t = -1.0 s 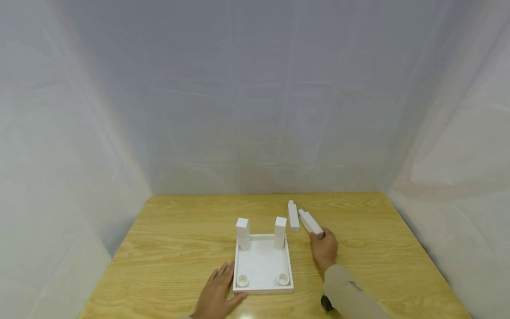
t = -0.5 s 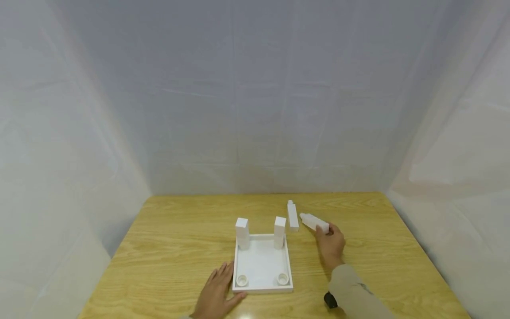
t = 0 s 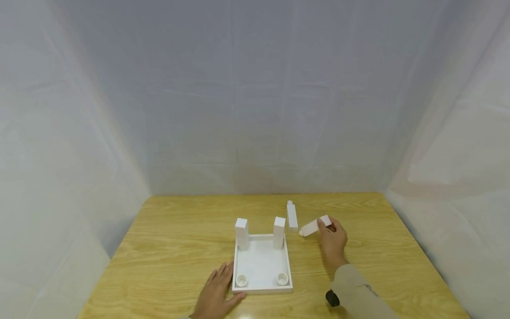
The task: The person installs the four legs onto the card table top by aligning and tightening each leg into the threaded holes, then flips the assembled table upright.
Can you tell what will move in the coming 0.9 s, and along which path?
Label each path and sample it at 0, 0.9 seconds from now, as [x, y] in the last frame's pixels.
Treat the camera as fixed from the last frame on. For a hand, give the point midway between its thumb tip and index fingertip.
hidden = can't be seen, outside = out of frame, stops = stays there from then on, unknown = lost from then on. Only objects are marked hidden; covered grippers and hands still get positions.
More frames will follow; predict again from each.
white square table leg: [315, 226] [304, 228]

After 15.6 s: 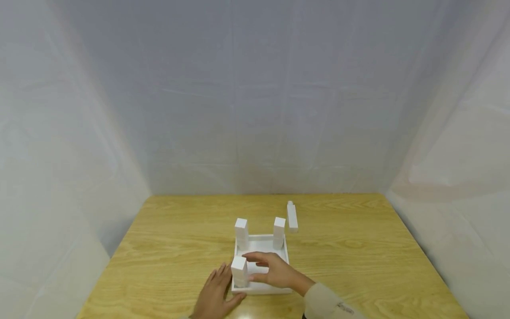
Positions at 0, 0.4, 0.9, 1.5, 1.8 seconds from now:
right hand: [239, 262] [257, 255] [279, 237] [287, 221] [286, 222]

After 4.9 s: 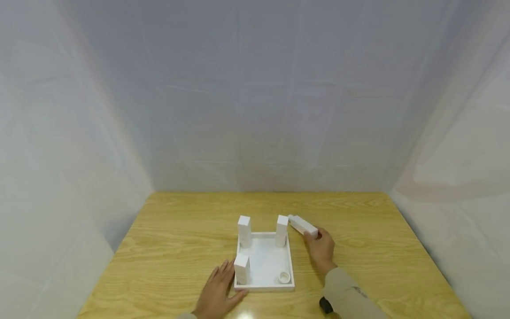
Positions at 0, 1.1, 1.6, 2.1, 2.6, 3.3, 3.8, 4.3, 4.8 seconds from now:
white square table leg: [304, 227] [310, 231] [303, 240] [295, 253] [291, 261] [287, 266] stops
right hand: [301, 228] [311, 220] [301, 226] [290, 238] [284, 245] [275, 258] [275, 257] [277, 253] [279, 258]

